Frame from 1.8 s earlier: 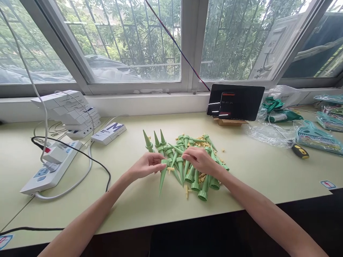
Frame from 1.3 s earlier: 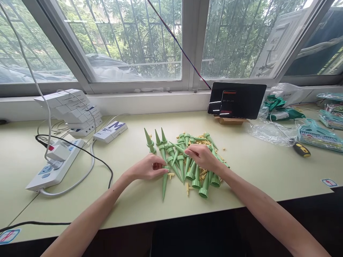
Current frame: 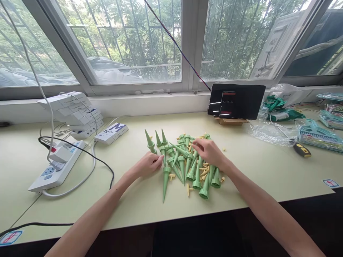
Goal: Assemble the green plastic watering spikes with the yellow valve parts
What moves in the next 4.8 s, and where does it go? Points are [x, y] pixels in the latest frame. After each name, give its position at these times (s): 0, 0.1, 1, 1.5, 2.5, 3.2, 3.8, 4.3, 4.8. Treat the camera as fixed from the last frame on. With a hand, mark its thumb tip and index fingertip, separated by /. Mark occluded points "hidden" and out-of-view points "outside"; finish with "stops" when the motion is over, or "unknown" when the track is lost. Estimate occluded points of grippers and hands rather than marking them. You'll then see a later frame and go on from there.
green plastic watering spike: [166, 181] [166, 181] [166, 181] [166, 181] [166, 181] [166, 172] [169, 166] stops
yellow T-shaped valve: [172, 176] [172, 176] [172, 176] [172, 176] [172, 176] [172, 168] [174, 160] [175, 161] [177, 161]
small yellow valve cap: [225, 151] [224, 150] [223, 149] [221, 144] hidden hidden [181, 157] [181, 160] [181, 161]
left hand: [164, 157]/[157, 170] [164, 157]/[157, 170] [164, 157]/[156, 169] [166, 158]/[155, 167] [170, 172]/[165, 170] [169, 165]/[165, 166] [169, 159]/[169, 159] [170, 159]/[168, 160] [172, 163]/[172, 161]
right hand: [193, 146]/[192, 148] [203, 141]/[203, 142] [224, 149]/[224, 148] [222, 144]/[221, 145] [188, 153]/[187, 155] [187, 153]/[185, 154] [184, 160]/[181, 160] [183, 162]/[179, 161] [182, 162]/[180, 162]

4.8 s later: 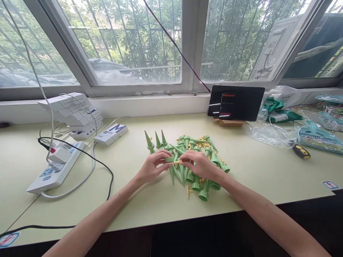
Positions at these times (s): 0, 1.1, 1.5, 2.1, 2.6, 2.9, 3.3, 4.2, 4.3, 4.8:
left hand: [172, 164]/[172, 162] [176, 169]/[172, 162] stops

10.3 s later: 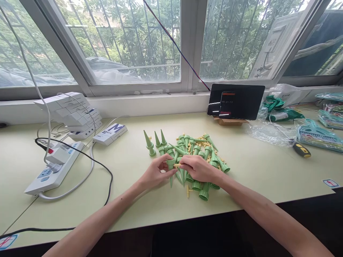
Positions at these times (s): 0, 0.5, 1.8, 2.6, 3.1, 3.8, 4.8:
green plastic watering spike: [170, 168] [171, 168] [171, 168] [171, 168] [173, 166] [171, 164] [164, 159]
yellow T-shaped valve: [177, 166] [177, 166] [177, 166] [177, 165] [179, 160] [178, 162] [173, 157]
left hand: [176, 171]/[173, 163] [177, 171]/[173, 162] [178, 171]/[174, 164] [177, 170]/[174, 162] [172, 162]/[173, 154] [171, 164]/[176, 157] [167, 161]/[170, 154]
right hand: [181, 165]/[184, 170] [180, 165]/[184, 171] [181, 166]/[184, 171] [181, 165]/[185, 170] [183, 159]/[188, 166] [182, 160]/[191, 167] [183, 157]/[188, 166]

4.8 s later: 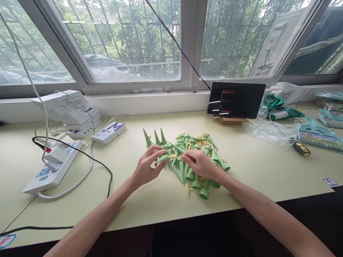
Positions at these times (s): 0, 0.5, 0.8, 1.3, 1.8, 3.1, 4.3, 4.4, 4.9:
green plastic watering spike: [164, 158] [150, 144] [130, 121] [142, 126] [143, 130] stops
yellow T-shaped valve: [173, 156] [158, 141] [139, 119] [148, 124] [147, 127] stops
left hand: [167, 160]/[170, 152] [154, 147]/[155, 142] [139, 127]/[137, 128] [147, 131]/[144, 131] [150, 135]/[144, 135] [153, 146]/[154, 147] [172, 162]/[171, 161] stops
right hand: [183, 156]/[188, 165] [182, 158]/[187, 165] [182, 158]/[190, 165] [182, 159]/[191, 165] [182, 158]/[193, 165] [182, 158]/[192, 165] [188, 149]/[189, 153] [188, 150]/[188, 152] [186, 154]/[186, 152]

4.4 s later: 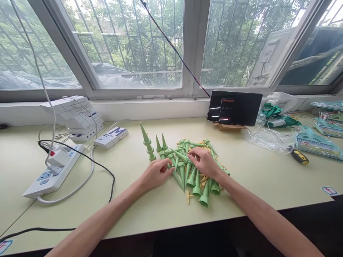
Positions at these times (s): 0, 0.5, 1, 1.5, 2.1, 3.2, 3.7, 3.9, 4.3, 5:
green plastic watering spike: [183, 157] [183, 157] [183, 158] [183, 157] [183, 156] [176, 161] [178, 164] [178, 164] [178, 162] [168, 159]
left hand: [173, 168]/[171, 168] [173, 169]/[172, 168] [173, 167]/[172, 169] [173, 168]/[172, 170] [172, 166]/[171, 169] [172, 162]/[173, 159] [171, 163]/[170, 165] [172, 165]/[172, 165] [173, 163]/[173, 162] [171, 160]/[172, 152]
right hand: [189, 155]/[189, 158] [187, 160]/[186, 157] [186, 162]/[188, 158] [185, 161]/[187, 157] [186, 159]/[187, 159] [183, 165]/[180, 162] [184, 165]/[180, 162] [185, 164]/[179, 162] [185, 162]/[180, 159] [182, 176]/[181, 172]

